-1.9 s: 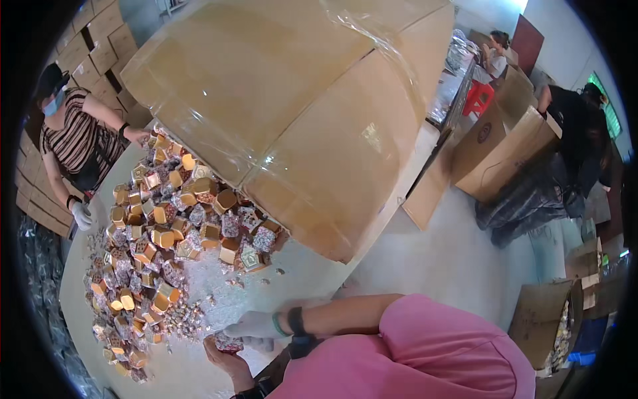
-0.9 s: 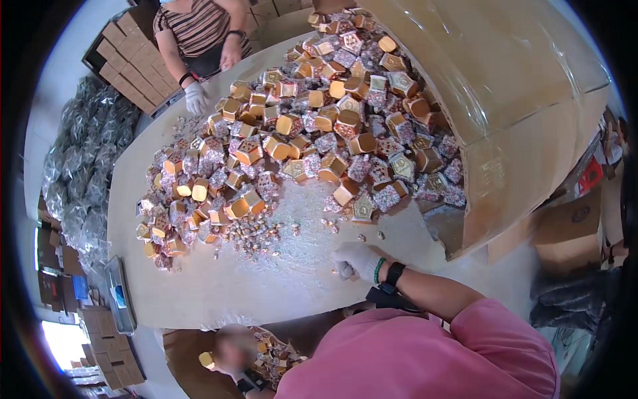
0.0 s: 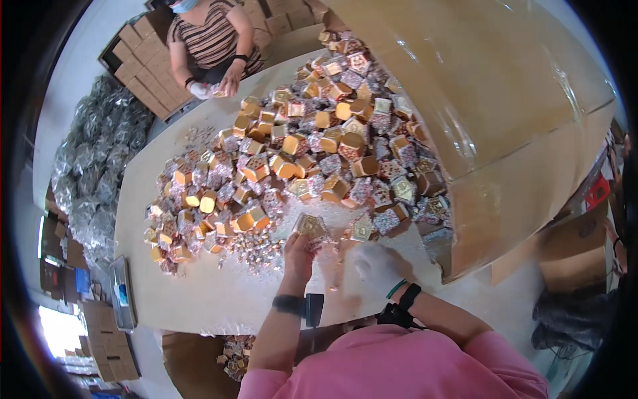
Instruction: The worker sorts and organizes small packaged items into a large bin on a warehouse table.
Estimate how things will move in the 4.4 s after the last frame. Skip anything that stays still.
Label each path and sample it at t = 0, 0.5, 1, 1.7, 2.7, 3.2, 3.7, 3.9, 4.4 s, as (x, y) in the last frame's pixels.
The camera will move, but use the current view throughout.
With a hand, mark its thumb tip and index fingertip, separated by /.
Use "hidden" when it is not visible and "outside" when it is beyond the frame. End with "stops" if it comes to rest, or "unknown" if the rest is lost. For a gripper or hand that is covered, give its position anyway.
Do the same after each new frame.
glittery gingerbread house ornament: (311, 228) (297, 274) (293, 306) hidden hidden hidden hidden hidden hidden
glittery gingerbread house ornament: (361, 228) (361, 228) (361, 228) (361, 228) (317, 237) (316, 277) (309, 312) (312, 318) (296, 332)
left hand: (305, 233)/(310, 231) (290, 269)/(301, 265) (287, 291)/(298, 292) (236, 331)/(245, 325) (320, 252)/(309, 240) (312, 290)/(300, 265) (295, 289)/(301, 294) (302, 293)/(307, 299) (292, 304)/(298, 311)
right hand: (356, 264)/(355, 257) (311, 292)/(324, 279) (304, 321)/(310, 310) (349, 274)/(346, 269) (366, 269)/(371, 268) (338, 264)/(341, 273) (318, 309)/(328, 305) (321, 320)/(326, 310) (308, 331)/(313, 329)

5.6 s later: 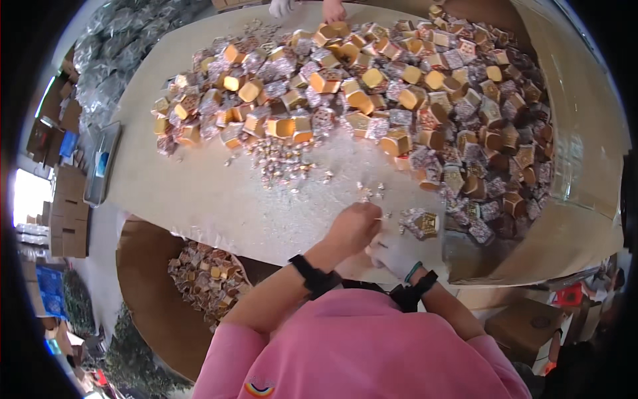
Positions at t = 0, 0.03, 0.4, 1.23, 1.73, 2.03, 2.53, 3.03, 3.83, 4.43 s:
glittery gingerbread house ornament: (422, 223) (422, 223) (389, 222) (299, 217) (307, 229) (302, 237) (179, 265) hidden hidden hidden
glittery gingerbread house ornament: (280, 128) (280, 128) (280, 128) (280, 128) (280, 128) (280, 128) (280, 128) hidden hidden (294, 137)
glittery gingerbread house ornament: (302, 129) (302, 129) (302, 129) (302, 129) (302, 129) (302, 129) (302, 129) (302, 129) (302, 129) (297, 172)
left hand: (375, 225)/(375, 217) (389, 226)/(389, 218) (424, 238)/(434, 212) (277, 201)/(301, 195) (290, 214)/(309, 212) (288, 216)/(305, 215) (188, 248)/(199, 242) (289, 135)/(290, 115) (303, 132)/(289, 128) (307, 144)/(298, 133)
right hand: (372, 248)/(371, 251) (373, 250)/(373, 252) (382, 262)/(387, 262) (347, 233)/(350, 241) (315, 250)/(324, 243) (309, 270)/(314, 262) (357, 222)/(358, 211) (385, 236)/(390, 224) (374, 232)/(375, 228) (389, 236)/(386, 234)

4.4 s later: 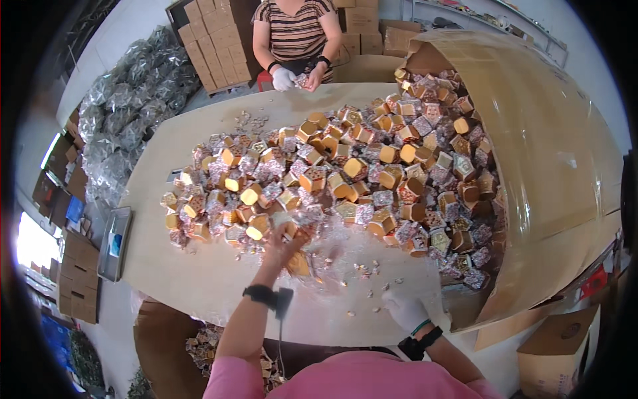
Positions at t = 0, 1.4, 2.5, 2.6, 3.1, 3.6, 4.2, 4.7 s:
glittery gingerbread house ornament: (292, 233) (286, 289) (190, 350) (192, 353) hidden hidden hidden hidden
glittery gingerbread house ornament: (299, 263) (307, 315) (214, 359) (217, 367) hidden hidden hidden hidden
glittery gingerbread house ornament: (381, 223) (381, 223) (381, 223) (381, 223) (381, 223) (370, 246) (354, 278) (345, 287)
glittery gingerbread house ornament: hidden (406, 232) (406, 232) (406, 232) (406, 232) (406, 232) (362, 298) (340, 327)
left hand: (304, 239)/(295, 229) (281, 294)/(287, 289) (188, 355)/(193, 347) (194, 358)/(180, 364) (377, 270)/(367, 232) (393, 240)/(392, 212) (350, 310)/(360, 281) (335, 337)/(337, 308)
right hand: (388, 303)/(386, 302) (326, 309)/(330, 319) (332, 305)/(334, 303) (347, 297)/(349, 293) (384, 306)/(389, 298) (405, 308)/(408, 302) (379, 295)/(376, 295) (348, 306)/(354, 323)

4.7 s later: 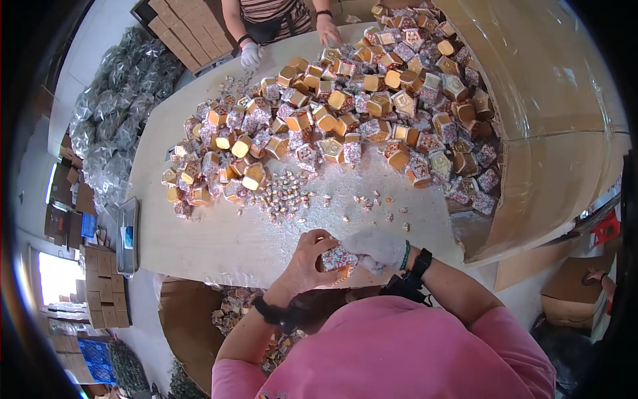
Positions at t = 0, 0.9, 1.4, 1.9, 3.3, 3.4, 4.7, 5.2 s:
glittery gingerbread house ornament: (342, 219) (323, 240) (309, 231) (211, 301) hidden hidden hidden hidden
glittery gingerbread house ornament: (339, 261) (317, 257) (321, 248) (225, 312) hidden hidden hidden hidden
glittery gingerbread house ornament: (330, 150) (330, 150) (330, 150) (330, 150) hidden hidden (353, 181) (342, 226)
glittery gingerbread house ornament: (352, 152) (352, 152) (352, 152) (352, 152) (352, 152) (352, 152) (343, 213) (322, 260)
left hand: (338, 275)/(337, 243) (307, 253)/(321, 231) (300, 243)/(317, 225) (212, 305)/(212, 300) (329, 152)/(323, 141) (329, 152)/(324, 143) (342, 179)/(346, 182) (330, 218)/(337, 222)
right hand: (346, 238)/(356, 258) (351, 232)/(356, 249) (356, 222)/(361, 242) (372, 218)/(374, 214) (391, 239)/(391, 239) (391, 240)/(391, 239) (388, 213)/(384, 220) (354, 246)/(367, 234)

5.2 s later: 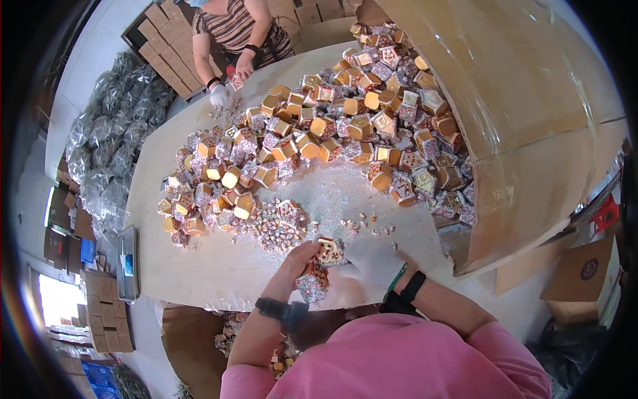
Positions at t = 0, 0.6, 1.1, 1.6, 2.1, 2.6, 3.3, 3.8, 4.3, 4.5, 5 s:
glittery gingerbread house ornament: (329, 251) (330, 284) (291, 238) (282, 262) (216, 330) hidden hidden hidden hidden hidden hidden
glittery gingerbread house ornament: (312, 284) (299, 305) (310, 267) (297, 286) (231, 346) hidden hidden hidden hidden hidden hidden
glittery gingerbread house ornament: (287, 211) (287, 211) (287, 211) (287, 211) (287, 211) (287, 211) (312, 198) hidden hidden hidden hidden
left hand: (317, 244)/(325, 247) (328, 274)/(330, 265) (279, 238)/(292, 235) (268, 266)/(282, 255) (212, 334)/(214, 332) (274, 228)/(265, 221) (321, 209)/(316, 199) (378, 194)/(374, 168) (377, 181)/(375, 159) (374, 179)/(381, 159) (345, 179)/(341, 159)
right hand: (341, 269)/(354, 257) (353, 295)/(357, 289) (333, 274)/(340, 285) (307, 293)/(315, 297) (319, 282)/(320, 283) (364, 240)/(367, 233) (378, 260)/(382, 260) (393, 267)/(393, 266) (394, 269)/(395, 269) (395, 269)/(395, 269) (382, 267)/(381, 266)

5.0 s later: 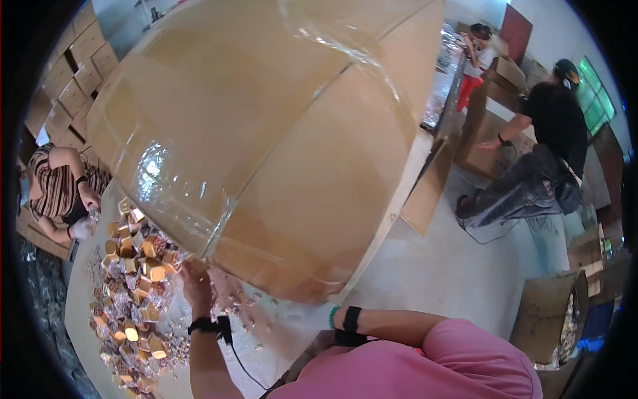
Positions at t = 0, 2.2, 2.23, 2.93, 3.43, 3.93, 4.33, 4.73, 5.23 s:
glittery gingerbread house ornament: hidden (207, 348) (207, 348) (197, 341) (186, 333) outside hidden hidden hidden
glittery gingerbread house ornament: hidden (236, 367) (235, 368) (229, 343) (206, 346) outside hidden hidden hidden
left hand: (199, 276)/(184, 263) (194, 354)/(202, 338) (194, 355)/(202, 338) (194, 353)/(201, 334) (187, 346)/(199, 334) outside outside (291, 355)/(279, 338) (272, 338)/(258, 321)
right hand: (283, 321)/(284, 318) (214, 334)/(229, 346) (214, 335)/(228, 345) (244, 341)/(256, 349) (216, 350)/(227, 361) (234, 328)/(229, 323) (231, 294)/(225, 290) (269, 286)/(263, 278) (243, 314)/(237, 301)

